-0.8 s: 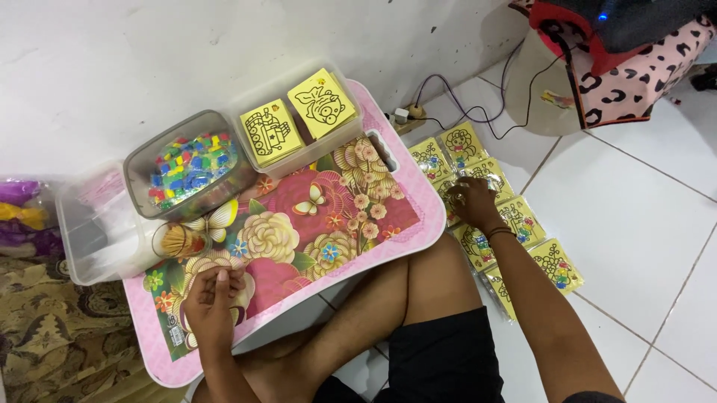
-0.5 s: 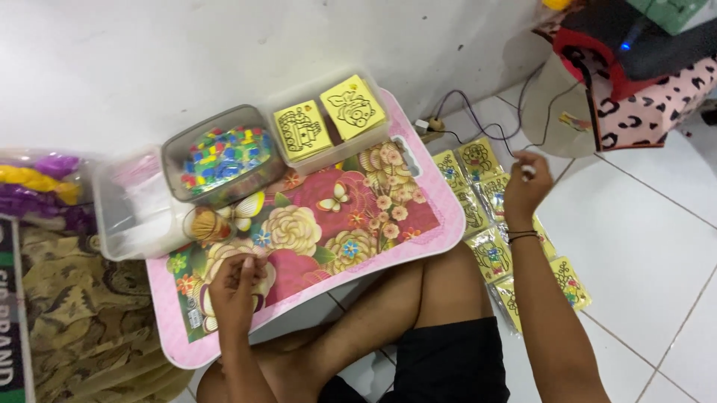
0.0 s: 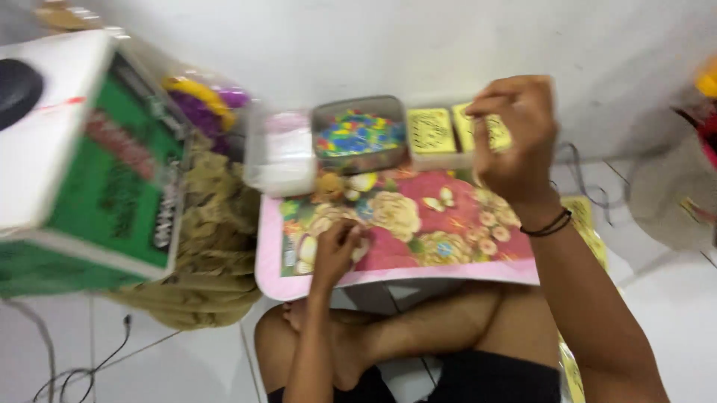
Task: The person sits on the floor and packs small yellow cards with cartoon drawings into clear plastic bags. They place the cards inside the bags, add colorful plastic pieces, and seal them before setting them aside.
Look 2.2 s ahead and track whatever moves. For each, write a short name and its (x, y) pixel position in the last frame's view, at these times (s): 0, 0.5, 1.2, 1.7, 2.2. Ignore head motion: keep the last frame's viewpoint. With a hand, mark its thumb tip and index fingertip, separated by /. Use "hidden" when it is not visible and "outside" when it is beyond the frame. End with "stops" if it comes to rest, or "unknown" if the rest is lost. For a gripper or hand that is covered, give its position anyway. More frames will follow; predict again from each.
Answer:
small clear plastic bag: hidden hidden (275, 160) (336, 226) (373, 222)
left hand: (357, 231)/(362, 230) (355, 237)/(358, 236) (355, 236)/(360, 237) (307, 220)/(341, 231) (348, 230)/(350, 223)
right hand: (475, 111)/(467, 119) (285, 170)/(277, 159) (289, 166)/(286, 163) (375, 247)/(369, 249) (387, 242)/(392, 223)

